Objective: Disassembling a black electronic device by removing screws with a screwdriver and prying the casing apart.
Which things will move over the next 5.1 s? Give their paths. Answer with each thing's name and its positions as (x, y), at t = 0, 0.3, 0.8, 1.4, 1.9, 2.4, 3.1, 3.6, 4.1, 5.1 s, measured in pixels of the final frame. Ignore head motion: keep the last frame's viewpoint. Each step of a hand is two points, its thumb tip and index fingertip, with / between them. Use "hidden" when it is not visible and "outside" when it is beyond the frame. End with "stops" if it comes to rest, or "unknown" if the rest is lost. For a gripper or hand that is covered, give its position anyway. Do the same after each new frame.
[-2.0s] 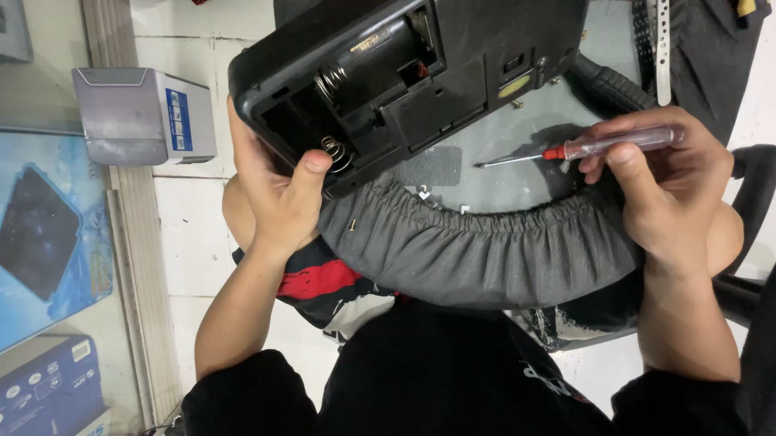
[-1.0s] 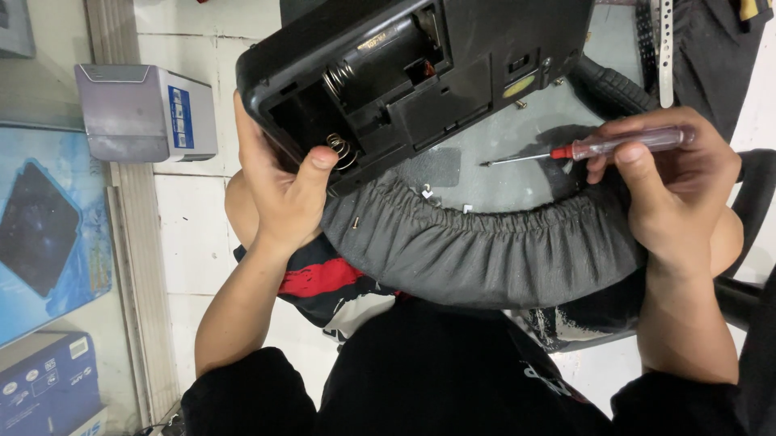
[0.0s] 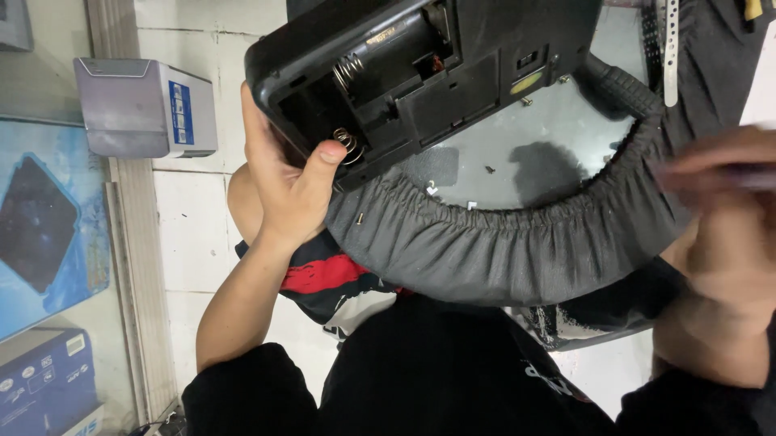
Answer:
black plastic radio with open battery compartment: (423, 73) (428, 63) (441, 64) (452, 33) (445, 29) (452, 36) (458, 42) (451, 37) (452, 31) (449, 25)
screwdriver with clear handle and red collar: (703, 179) (542, 188) (631, 169) (481, 15) (500, 45) (520, 74) (526, 68) (521, 69) (497, 64) (474, 71)
left hand: (331, 146)/(291, 73) (335, 146)/(278, 69) (347, 136)/(300, 96) (341, 163)/(292, 83) (347, 176)/(291, 96) (346, 198)/(294, 102) (349, 201)/(304, 110) (351, 200)/(298, 107) (349, 190)/(290, 88) (348, 183)/(294, 93)
right hand: (694, 163)/(662, 175) (505, 187)/(505, 167) (492, 174)/(490, 171) (318, 96)/(307, 116) (310, 143)/(313, 120) (345, 221)/(348, 140) (372, 225)/(354, 135) (361, 226)/(341, 130) (350, 118)/(328, 126) (328, 131)/(329, 114)

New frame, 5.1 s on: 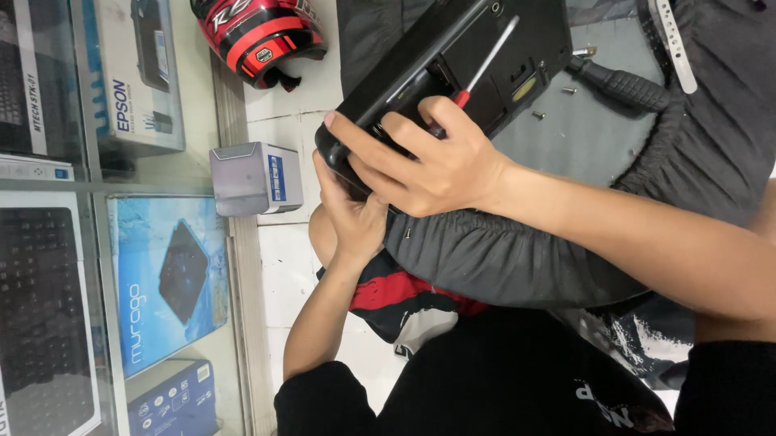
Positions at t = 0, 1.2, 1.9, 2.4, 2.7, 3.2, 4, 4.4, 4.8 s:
screwdriver with clear handle and red collar: (461, 99) (482, 63) (465, 81) (437, 126) (451, 75) (481, 97) (492, 108) (490, 102) (488, 96)
right hand: (363, 156)/(367, 147) (385, 132)/(375, 142) (379, 151)/(372, 148) (372, 147)/(367, 151) (357, 173)/(347, 162) (364, 176)/(368, 152) (384, 212)/(376, 159) (386, 216)/(375, 162) (360, 156)/(375, 163)

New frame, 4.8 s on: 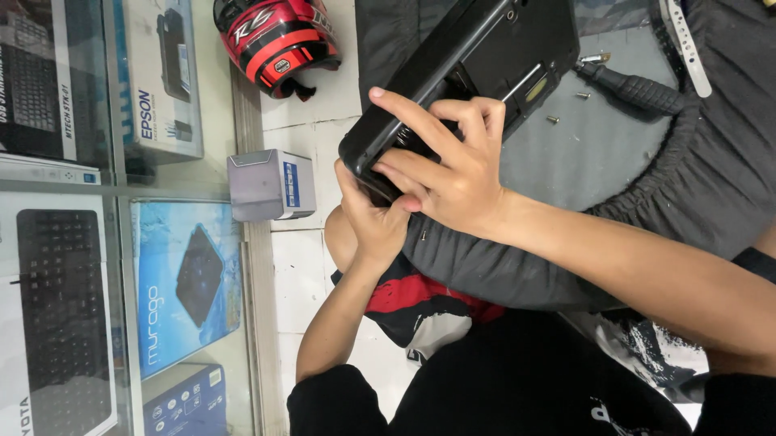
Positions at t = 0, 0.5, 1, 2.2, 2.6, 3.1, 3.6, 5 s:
black plastic radio with open battery compartment: (461, 80) (462, 80) (462, 81) (463, 83) (462, 83) (456, 106) (442, 124) (449, 129)
screwdriver with clear handle and red collar: (504, 101) (507, 100) (502, 96) (503, 96) (514, 105) (460, 204) (453, 215) (455, 209)
left hand: (411, 208)/(369, 153) (408, 207)/(371, 153) (409, 205)/(368, 150) (405, 210)/(371, 155) (407, 212)/(371, 160) (406, 217)/(336, 175) (356, 186)/(374, 181) (405, 188)/(384, 200)
right hand: (381, 157)/(394, 165) (387, 172)/(394, 161) (407, 215)/(381, 163) (402, 184)/(393, 166) (403, 215)/(398, 172) (418, 179)/(401, 184) (435, 191)/(414, 202) (438, 196)/(448, 225)

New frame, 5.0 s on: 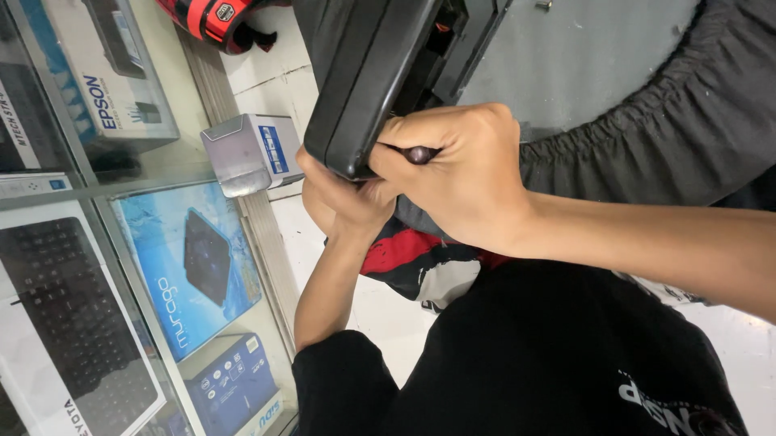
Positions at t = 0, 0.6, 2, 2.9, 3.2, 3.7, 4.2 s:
black plastic radio with open battery compartment: (403, 51) (388, 67) (393, 38) (399, 28) (400, 25) (401, 37) (405, 38)
screwdriver with clear handle and red collar: (420, 155) (460, 125) (453, 105) (455, 106) (458, 105) (615, 147) (630, 97)
left hand: (365, 137)/(343, 156) (327, 147)/(321, 115) (378, 158)/(289, 110) (378, 156)/(294, 109) (375, 164)/(284, 115) (381, 184)/(272, 120) (384, 189)/(288, 119)
right hand: (397, 142)/(412, 177) (381, 112)/(384, 155) (335, 103)/(374, 144) (335, 106)/(375, 144) (344, 102)/(372, 144) (574, 122)/(547, 89) (657, 99)/(639, 90)

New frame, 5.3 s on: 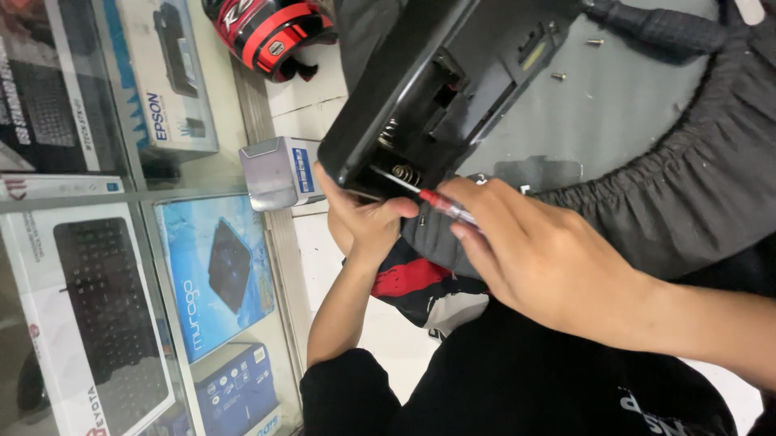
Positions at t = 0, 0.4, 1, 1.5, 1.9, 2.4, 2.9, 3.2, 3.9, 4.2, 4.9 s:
screwdriver with clear handle and red collar: (441, 203) (429, 209) (424, 207) (422, 204) (415, 208) (415, 216) (408, 226) (406, 211) (414, 207) stops
left hand: (407, 215)/(341, 147) (411, 222)/(339, 146) (412, 222)/(343, 151) (416, 221)/(337, 148) (413, 203)/(340, 152) (400, 194)/(327, 157) (407, 195)/(342, 155) (404, 201)/(339, 157) (405, 204)/(343, 153) (401, 203)/(340, 152) (400, 205)/(323, 153)
right hand: (464, 232)/(447, 191) (456, 236)/(438, 201) (446, 233)/(428, 199) (446, 229)/(424, 196) (437, 235)/(432, 203) (422, 239)/(434, 205) (431, 238)/(419, 229) (415, 233)/(431, 226) (429, 227)/(433, 214) (416, 220)/(432, 207) (439, 206)/(430, 204)

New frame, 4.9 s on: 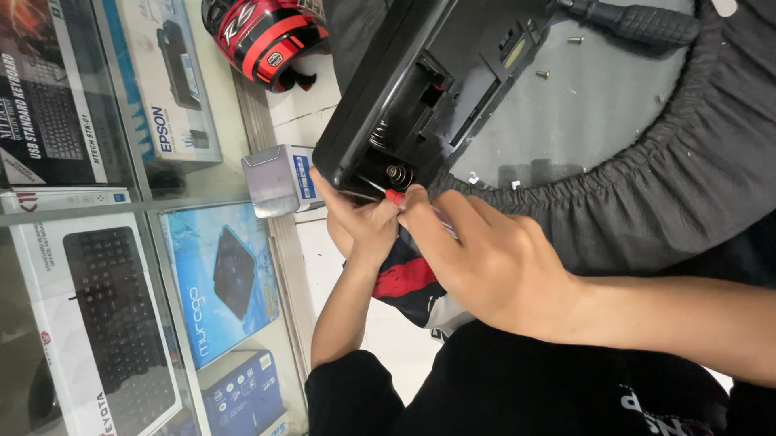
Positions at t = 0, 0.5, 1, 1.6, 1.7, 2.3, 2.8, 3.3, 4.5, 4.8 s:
left hand: (394, 204)/(319, 156) (400, 199)/(338, 157) (400, 200)/(339, 156) (397, 199)/(337, 155) (395, 201)/(337, 154) (396, 200)/(343, 158) (395, 199)/(334, 152) (404, 191)/(341, 156) (415, 186)/(355, 175) (419, 190)/(356, 173)
right hand: (427, 200)/(419, 198) (438, 210)/(420, 211) (413, 206)/(434, 219) (409, 209)/(429, 216) (426, 210)/(419, 203) (401, 205)/(433, 207) (428, 216)/(421, 204) (427, 212)/(435, 215) (427, 213)/(435, 202) (407, 213)/(445, 219)

